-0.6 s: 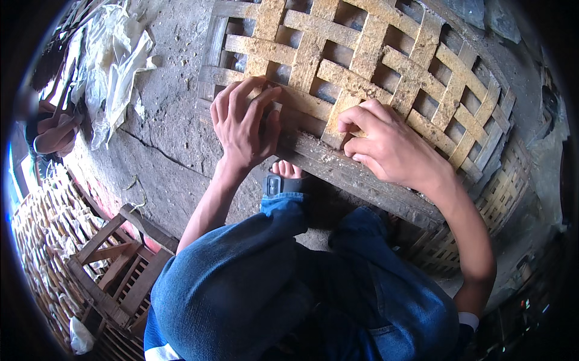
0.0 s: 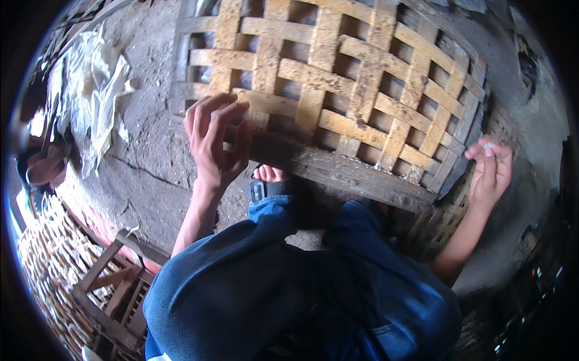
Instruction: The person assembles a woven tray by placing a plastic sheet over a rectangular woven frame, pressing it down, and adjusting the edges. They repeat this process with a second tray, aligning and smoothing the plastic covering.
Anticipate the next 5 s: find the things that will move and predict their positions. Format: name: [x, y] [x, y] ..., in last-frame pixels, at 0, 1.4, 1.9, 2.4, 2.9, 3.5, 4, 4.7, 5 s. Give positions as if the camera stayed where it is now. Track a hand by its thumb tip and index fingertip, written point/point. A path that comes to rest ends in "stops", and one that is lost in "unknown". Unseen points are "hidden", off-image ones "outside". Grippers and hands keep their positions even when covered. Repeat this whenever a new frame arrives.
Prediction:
woven bamboo tray with wooden frame: [344, 81] [344, 81] [336, 74] [337, 74] [334, 74] [340, 70] [346, 66] stops
left hand: [242, 122]/[245, 105] [292, 167]/[299, 139] [296, 164]/[303, 143] [297, 166]/[306, 142] [291, 171]/[302, 150] [289, 78]/[278, 50] outside outside outside
right hand: [484, 151]/[486, 148] [466, 122]/[485, 119] [457, 109]/[472, 112] [465, 107]/[476, 110] [464, 118]/[476, 122] [460, 113]/[472, 116] stops

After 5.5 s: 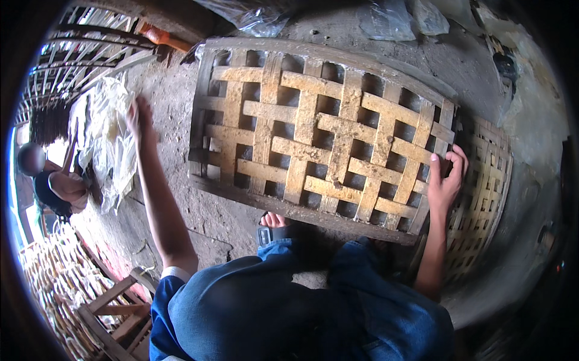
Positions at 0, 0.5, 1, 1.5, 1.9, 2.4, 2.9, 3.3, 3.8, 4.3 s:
left hand: [125, 104]/[131, 104] [171, 68]/[169, 67] [354, 111]/[341, 60] [281, 74]/[273, 31] [196, 60]/[169, 40] [241, 60]/[221, 35] [288, 78]/[273, 42] stops
right hand: [428, 152]/[440, 152] [420, 131]/[446, 107] [389, 116]/[412, 85] [391, 115]/[414, 85] [389, 116]/[414, 86] [386, 116]/[411, 85] [352, 93]/[362, 61] [373, 96]/[389, 61] [415, 107]/[437, 81] [429, 125]/[454, 103]

